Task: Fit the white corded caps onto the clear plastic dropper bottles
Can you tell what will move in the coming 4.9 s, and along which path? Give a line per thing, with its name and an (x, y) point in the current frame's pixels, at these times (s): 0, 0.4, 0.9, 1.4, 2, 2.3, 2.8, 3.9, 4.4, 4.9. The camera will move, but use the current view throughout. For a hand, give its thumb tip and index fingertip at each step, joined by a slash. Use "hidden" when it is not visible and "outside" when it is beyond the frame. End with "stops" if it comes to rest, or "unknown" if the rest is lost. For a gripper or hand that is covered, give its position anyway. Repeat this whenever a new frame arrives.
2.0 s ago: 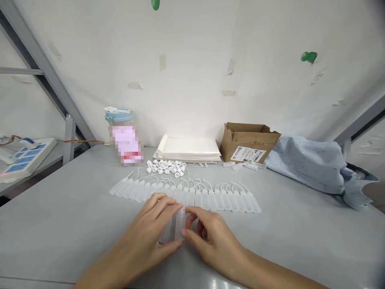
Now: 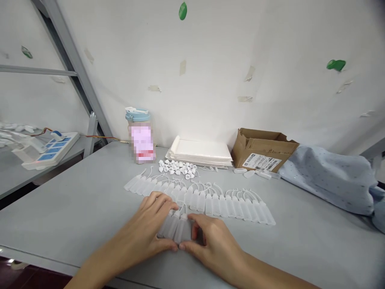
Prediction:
clear plastic dropper bottle: (249, 173) (249, 173) (249, 173) (249, 173) (253, 176) (251, 178) (234, 183) (231, 192) (231, 196) (210, 220)
white corded cap: hidden hidden hidden hidden (208, 154) (202, 162) (220, 180) (224, 185) (229, 187) (210, 205)
left hand: (175, 245)/(178, 214) (176, 251)/(178, 214) (203, 175)/(199, 176) (212, 165)/(214, 170) (213, 155)/(212, 156) (210, 162)/(205, 161) (226, 177)/(222, 177) (227, 190)/(229, 188) (232, 208)/(235, 191) (206, 229)/(215, 207)
right hand: (182, 247)/(185, 233) (182, 247)/(189, 238) (217, 197)/(213, 200) (260, 175)/(249, 171) (259, 175)/(248, 170) (248, 175)/(250, 175) (230, 185)/(228, 177) (222, 194)/(223, 182) (226, 193)/(225, 185) (215, 208)/(207, 209)

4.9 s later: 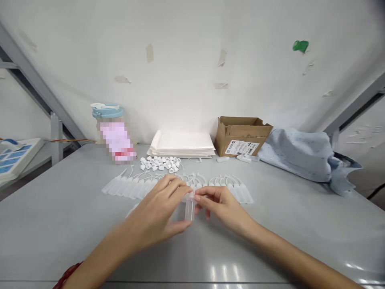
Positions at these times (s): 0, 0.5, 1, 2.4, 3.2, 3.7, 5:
clear plastic dropper bottle: (189, 209) (174, 223) (174, 223) (178, 222) (173, 224) stops
white corded cap: (191, 195) (177, 209) stops
clear plastic dropper bottle: (223, 159) (223, 159) (223, 159) (223, 159) (223, 159) (223, 159) (211, 176)
white corded cap: hidden hidden hidden hidden hidden (200, 157) (195, 174)
left hand: (187, 217)/(195, 196) (171, 235)/(179, 216) (175, 233)/(177, 218) (168, 235)/(175, 214) (167, 179)/(165, 170) (200, 158)/(201, 155) (199, 170)/(198, 172)
right hand: (193, 197)/(186, 199) (181, 229)/(179, 233) (181, 239)/(182, 235) (179, 232)/(178, 229) (203, 183)/(200, 187) (237, 159)/(229, 155) (209, 177)/(215, 176)

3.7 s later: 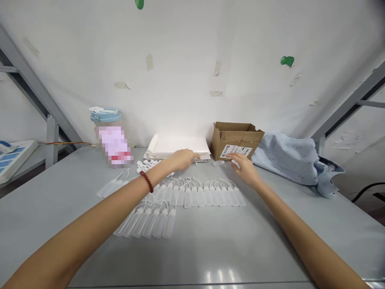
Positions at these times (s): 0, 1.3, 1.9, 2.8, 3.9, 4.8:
clear plastic dropper bottle: (218, 163) (206, 180) (205, 185) (202, 193) (191, 209) (178, 224)
white corded cap: (196, 161) (190, 178) (198, 182) (199, 182) (190, 198) (180, 210)
left hand: (195, 162)/(196, 159) (193, 174)/(193, 176) (198, 179)/(201, 183) (196, 189)/(199, 183) (187, 215)/(193, 198) (170, 237)/(184, 221)
right hand: (231, 163)/(224, 159) (203, 181)/(209, 179) (198, 185)/(204, 183) (198, 187)/(198, 186) (190, 200)/(195, 197) (183, 223)/(180, 222)

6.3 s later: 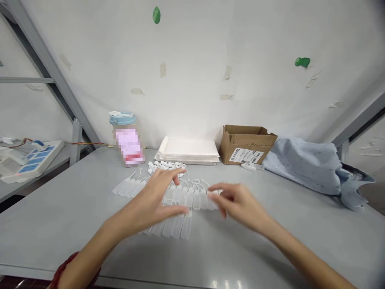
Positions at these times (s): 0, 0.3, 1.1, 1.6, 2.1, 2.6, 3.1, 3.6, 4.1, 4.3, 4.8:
clear plastic dropper bottle: (248, 167) (248, 167) (249, 169) (219, 178) (214, 187) (214, 193) (210, 186) (203, 203) (194, 224) stops
white corded cap: hidden hidden (190, 157) (195, 164) (205, 176) (210, 184) (209, 178) (205, 190) (195, 210) (195, 212) (195, 215)
left hand: (185, 209)/(186, 174) (187, 170)/(188, 171) (195, 156)/(193, 157) (200, 166)/(197, 163) (209, 176)/(206, 173) (212, 185)/(215, 183) (209, 188)/(209, 178) (204, 212)/(209, 193) (193, 236)/(199, 214) (193, 238)/(199, 217) (192, 240)/(198, 218)
right hand: (210, 193)/(206, 194) (249, 163)/(244, 163) (243, 168)/(243, 164) (220, 182)/(216, 168) (213, 191)/(210, 176) (210, 196)/(206, 183) (210, 192)/(210, 179) (202, 199)/(201, 194) (200, 213)/(199, 224) (201, 215)/(201, 227) (202, 218)/(201, 230)

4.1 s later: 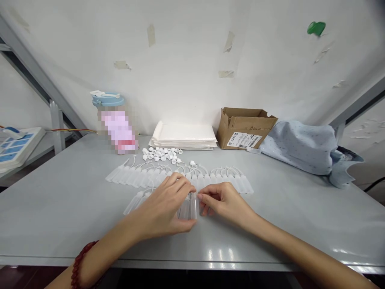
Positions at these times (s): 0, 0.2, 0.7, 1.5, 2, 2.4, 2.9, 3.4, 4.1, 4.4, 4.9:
left hand: (192, 217)/(198, 198) (192, 220)/(198, 200) (191, 221)/(197, 201) (187, 218)/(194, 204) (188, 217)/(191, 206) (188, 215)/(190, 206) (189, 215)/(188, 206) (186, 218)/(186, 208) (179, 219)/(179, 210) (182, 218)/(178, 207) (180, 158)/(181, 163)
right hand: (199, 196)/(198, 206) (199, 199)/(199, 209) (200, 201)/(200, 212) (198, 204)/(197, 208) (198, 204)/(195, 206) (198, 203)/(194, 205) (198, 202)/(195, 207) (198, 204)/(196, 209) (197, 213)/(196, 203) (197, 212)/(194, 203) (251, 148)/(247, 151)

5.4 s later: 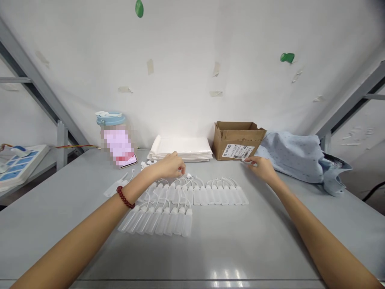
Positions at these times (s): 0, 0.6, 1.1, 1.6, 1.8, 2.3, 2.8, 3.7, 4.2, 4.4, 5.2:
clear plastic dropper bottle: (248, 161) (248, 163) (249, 164) (250, 159) (218, 173) (202, 187) (201, 191) (199, 199) stops
white corded cap: hidden hidden (188, 177) (186, 175) (190, 180) (191, 182) (192, 185) (199, 186) stops
left hand: (179, 173)/(182, 177) (177, 174)/(180, 177) (186, 181)/(182, 187) (186, 175)/(185, 180) (187, 181)/(187, 185) (189, 183)/(185, 191) (189, 184)/(183, 193) (200, 206)/(202, 192) (201, 209)/(202, 193) (202, 210)/(199, 194) (204, 210)/(197, 193)
right hand: (249, 165)/(243, 162) (249, 165)/(243, 160) (256, 167)/(246, 161) (246, 162)/(242, 155) (221, 174)/(215, 164) (208, 192)/(195, 182) (204, 197)/(193, 186) (198, 199)/(198, 188) (197, 199)/(199, 190) (197, 198)/(199, 192) (200, 196)/(197, 190)

